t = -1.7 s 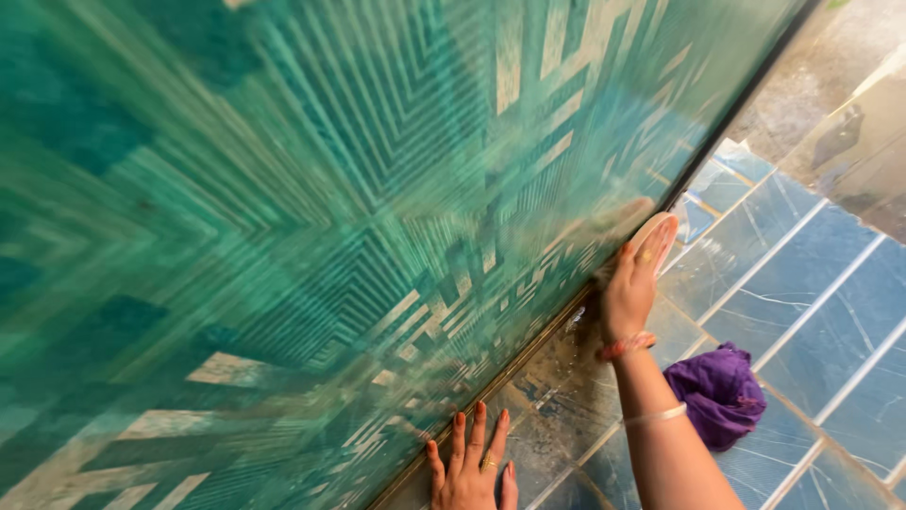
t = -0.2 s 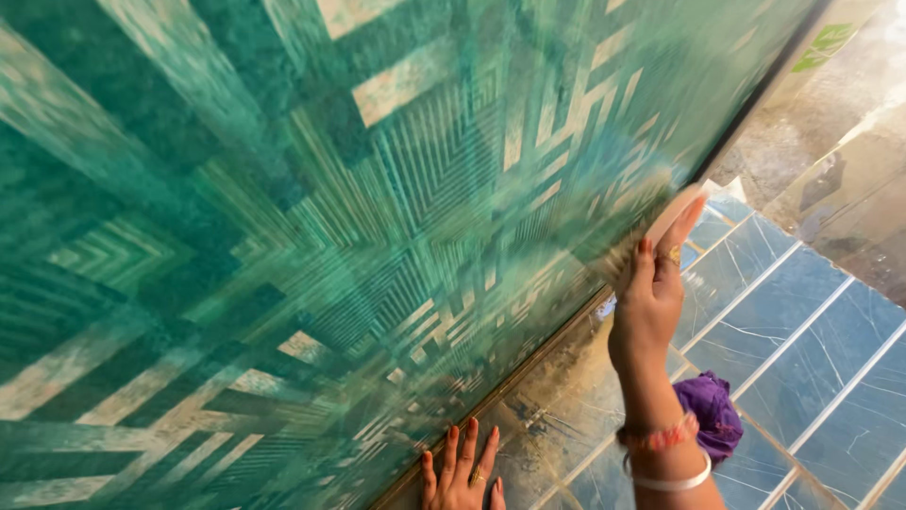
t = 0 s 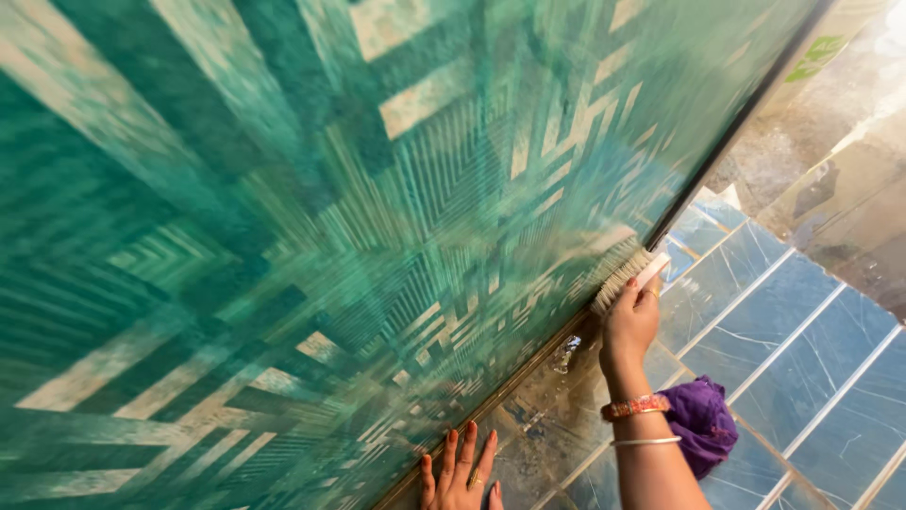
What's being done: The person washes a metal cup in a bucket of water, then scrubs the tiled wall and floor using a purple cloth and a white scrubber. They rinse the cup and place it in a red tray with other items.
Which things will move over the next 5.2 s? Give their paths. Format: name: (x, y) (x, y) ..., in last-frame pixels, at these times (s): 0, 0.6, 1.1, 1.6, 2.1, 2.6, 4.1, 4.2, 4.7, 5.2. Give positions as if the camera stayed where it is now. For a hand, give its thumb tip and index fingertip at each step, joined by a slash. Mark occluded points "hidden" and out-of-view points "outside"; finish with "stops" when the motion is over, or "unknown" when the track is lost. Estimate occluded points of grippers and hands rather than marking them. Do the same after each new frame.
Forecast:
oval white scrub brush: (631, 278) (688, 192) (636, 267) (625, 273) (626, 269) (620, 279) (580, 329) (604, 304) (622, 290) (628, 282)
left hand: (496, 483)/(493, 440) (496, 486)/(490, 432) (497, 485)/(491, 432) (497, 484)/(490, 431) (494, 475)/(489, 425) (492, 476)/(488, 421) (507, 479)/(496, 430) stops
right hand: (643, 266)/(663, 247) (666, 211)/(686, 196) (613, 291)/(634, 262) (612, 278)/(627, 260) (610, 270)/(626, 252) (601, 282)/(613, 266) (567, 340)/(580, 321) (592, 314)/(599, 303) (605, 285)/(623, 272) (611, 278)/(631, 258)

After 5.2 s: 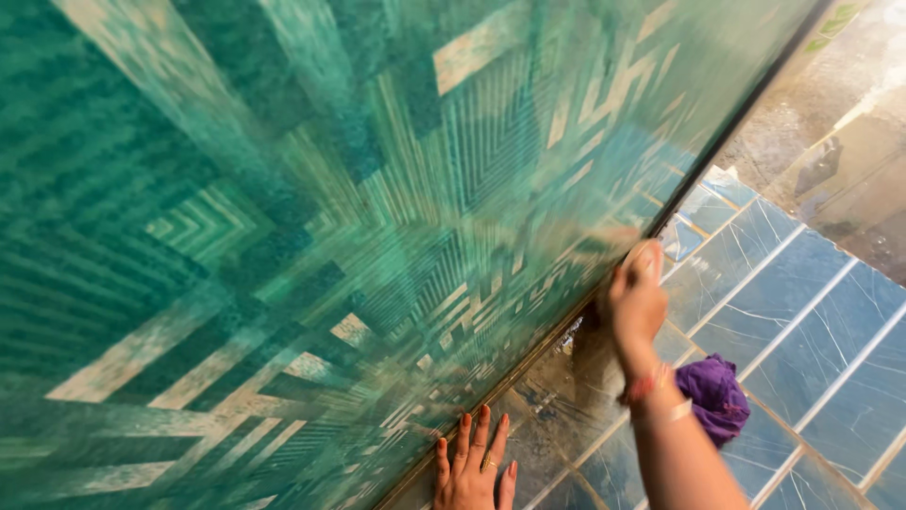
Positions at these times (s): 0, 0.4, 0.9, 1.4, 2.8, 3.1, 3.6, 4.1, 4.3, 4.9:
oval white scrub brush: (638, 266) (609, 327) (630, 334) (655, 286) (621, 319) (660, 267) (619, 316) (673, 252) (612, 332) (654, 289)
right hand: (621, 262)/(642, 242) (618, 344)/(608, 308) (650, 380)/(603, 356) (655, 328)/(618, 305) (602, 356)/(643, 284) (645, 272)/(688, 243) (611, 344)/(640, 285) (654, 270)/(695, 221) (605, 373)/(607, 310) (636, 314)/(664, 251)

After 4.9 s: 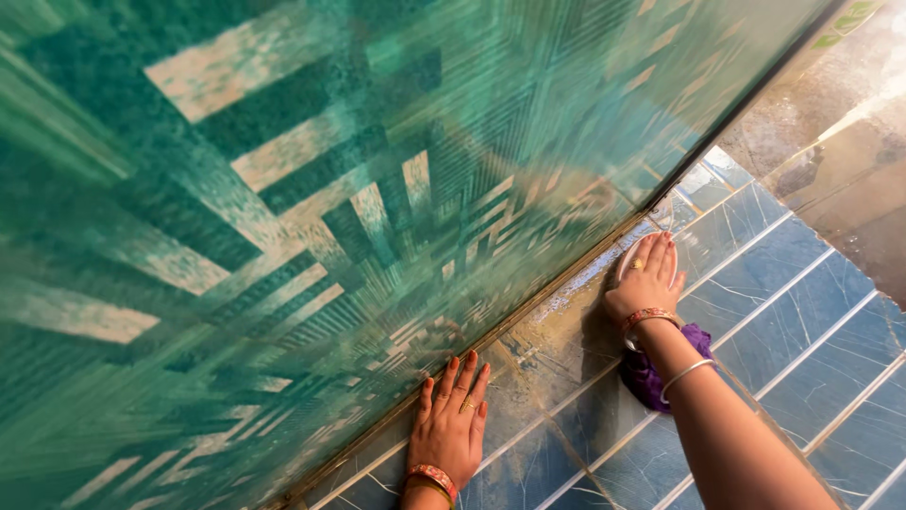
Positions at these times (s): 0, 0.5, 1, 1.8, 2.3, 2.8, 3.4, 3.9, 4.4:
oval white scrub brush: (641, 265) (559, 326) (749, 348) (638, 319) (712, 327) (610, 338) (554, 371) (530, 377) (564, 359)
right hand: (621, 287)/(655, 229) (524, 326)/(572, 299) (691, 332)/(744, 304) (614, 322)/(631, 294) (669, 336)/(698, 301) (588, 367)/(605, 320) (556, 402)/(538, 362) (559, 429)/(521, 386) (579, 385)/(568, 361)

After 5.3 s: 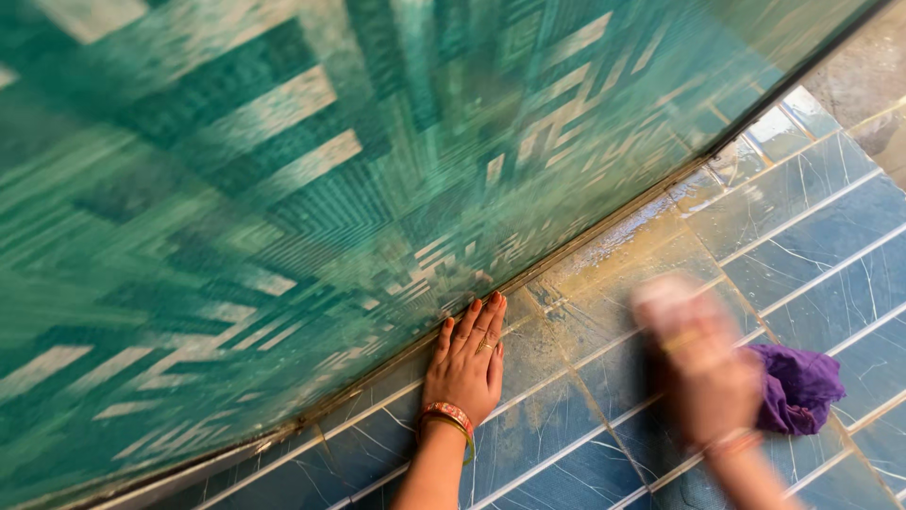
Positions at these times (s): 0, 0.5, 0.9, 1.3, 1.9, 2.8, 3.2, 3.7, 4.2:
oval white scrub brush: (671, 312) (649, 332) (579, 319) (905, 422) (703, 404) (564, 385) (661, 328) stops
left hand: (499, 348)/(500, 300) (499, 348)/(500, 301) (499, 349)/(504, 302) (497, 344)/(501, 295) (490, 348)/(506, 298) (505, 347)/(518, 299) (453, 417)/(476, 375) outside outside
right hand: (685, 339)/(663, 295) (674, 370)/(646, 328) (595, 341)/(580, 304) (854, 416)/(883, 382) (709, 447)/(710, 398) (581, 431)/(579, 385) (775, 450)/(780, 442) (507, 500)/(496, 469) outside

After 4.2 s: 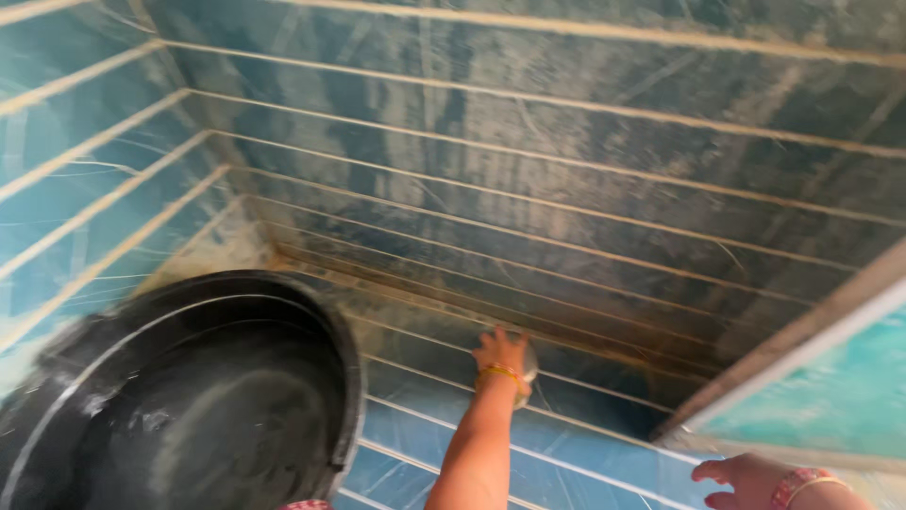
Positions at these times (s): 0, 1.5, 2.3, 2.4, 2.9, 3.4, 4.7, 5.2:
steel cup: (515, 371) hidden (416, 315) (474, 337) outside outside outside (741, 466)
left hand: (528, 398)/(525, 330) (332, 399)/(335, 395) (368, 342)/(391, 340) (423, 355)/(449, 360) outside outside (880, 485)/(854, 478) (779, 486)/(769, 474)
right hand: (710, 500)/(695, 476) (330, 440)/(340, 381) (653, 359)/(627, 354) (668, 400)/(645, 396) outside outside outside outside

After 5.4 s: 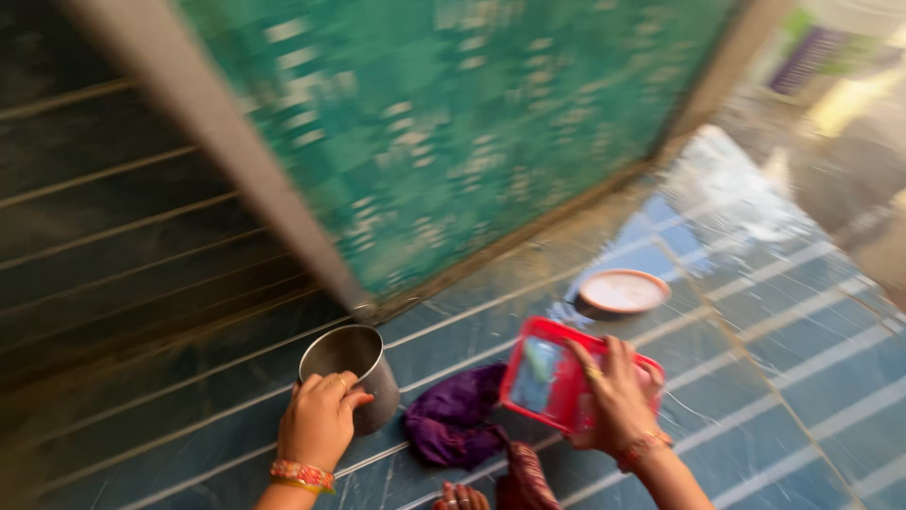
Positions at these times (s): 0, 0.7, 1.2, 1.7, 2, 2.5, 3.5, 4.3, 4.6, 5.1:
purple cloth: (456, 417) (456, 417) (456, 417) (456, 417) (456, 417) (406, 445) (340, 427) stops
steel cup: (350, 374) outside outside outside outside outside stops
red soap tray: (580, 382) (286, 469) (300, 441) stops
large pink soap bar: (298, 429) (298, 429) (298, 429) (271, 428) (278, 411) (442, 383) (402, 407) stops
thin pale pink soap bar: (316, 450) (316, 450) (316, 450) (316, 450) (316, 450) (316, 450) (306, 432) (332, 382) (342, 363) (436, 373)
blue soap bar: (538, 374) (238, 509) (265, 470) stops
left hand: (364, 393)/(357, 388) outside outside outside outside (369, 465)/(355, 460) (262, 463)/(266, 446) (267, 477)/(275, 465) (263, 475)/(269, 464) (224, 480)/(205, 455)
right hand: (574, 439)/(570, 337) outside/(209, 487) (290, 462)/(265, 421) (268, 459)/(247, 420) (267, 432)/(268, 392) (432, 406)/(442, 367) (306, 449)/(276, 425) (303, 444)/(278, 435) (335, 373)/(330, 358) (443, 377)/(422, 359)

